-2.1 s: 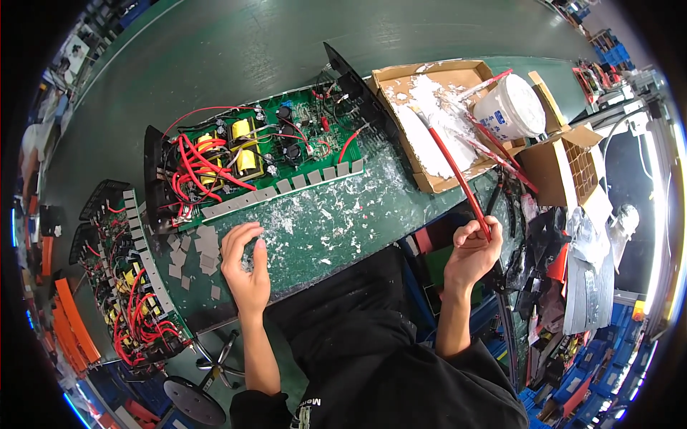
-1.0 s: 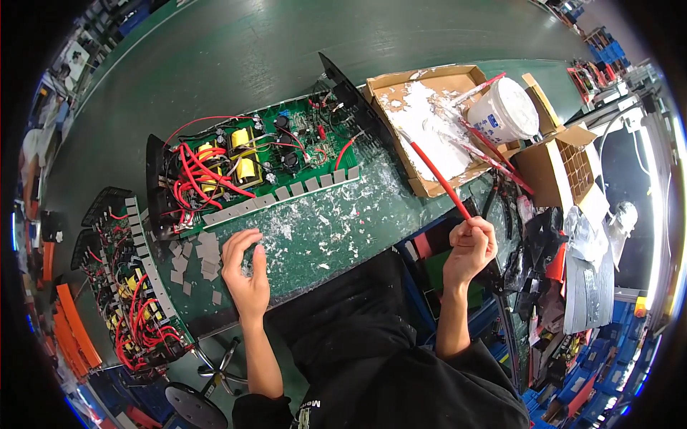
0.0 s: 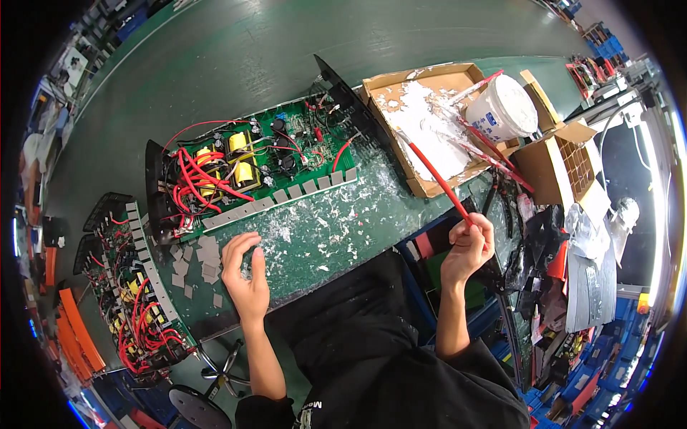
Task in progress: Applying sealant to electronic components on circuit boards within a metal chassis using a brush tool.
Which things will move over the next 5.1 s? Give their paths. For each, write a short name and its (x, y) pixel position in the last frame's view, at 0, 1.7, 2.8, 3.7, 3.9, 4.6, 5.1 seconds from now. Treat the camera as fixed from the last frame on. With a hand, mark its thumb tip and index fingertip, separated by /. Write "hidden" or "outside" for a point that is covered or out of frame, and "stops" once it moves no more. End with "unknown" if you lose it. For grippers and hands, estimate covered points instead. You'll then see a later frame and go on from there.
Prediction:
long red-handled brush: (436, 176) (449, 194) stops
left hand: (257, 250)/(258, 242) (298, 329)/(292, 292) (422, 177)/(394, 150) (425, 162)/(392, 139) (434, 159)/(397, 137) (429, 165)/(395, 146) (432, 163)/(401, 140)
right hand: (477, 225)/(471, 215) (296, 315)/(287, 300) (358, 278)/(355, 275) (352, 283)/(353, 278) (354, 276)/(353, 274) (355, 275)/(351, 272) (348, 279)/(348, 274)

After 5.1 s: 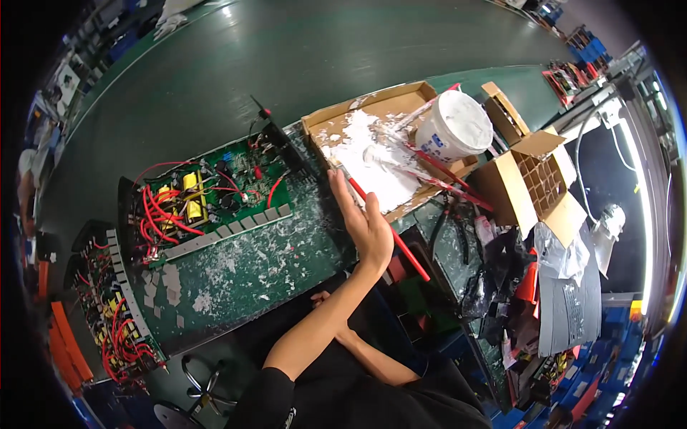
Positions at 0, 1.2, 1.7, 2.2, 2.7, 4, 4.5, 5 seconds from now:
left hand: (371, 192)/(340, 169) (381, 250)/(357, 213) (273, 296)/(278, 290) (196, 312)/(201, 309) (198, 309)/(205, 306) (221, 296)/(219, 293) unknown
right hand: (314, 304)/(314, 299) (313, 301)/(315, 294) (317, 298)/(315, 294) (319, 293)/(318, 289) (321, 290)/(320, 287) (270, 267)/(278, 266) (263, 274)/(272, 272) (260, 274)/(271, 274)

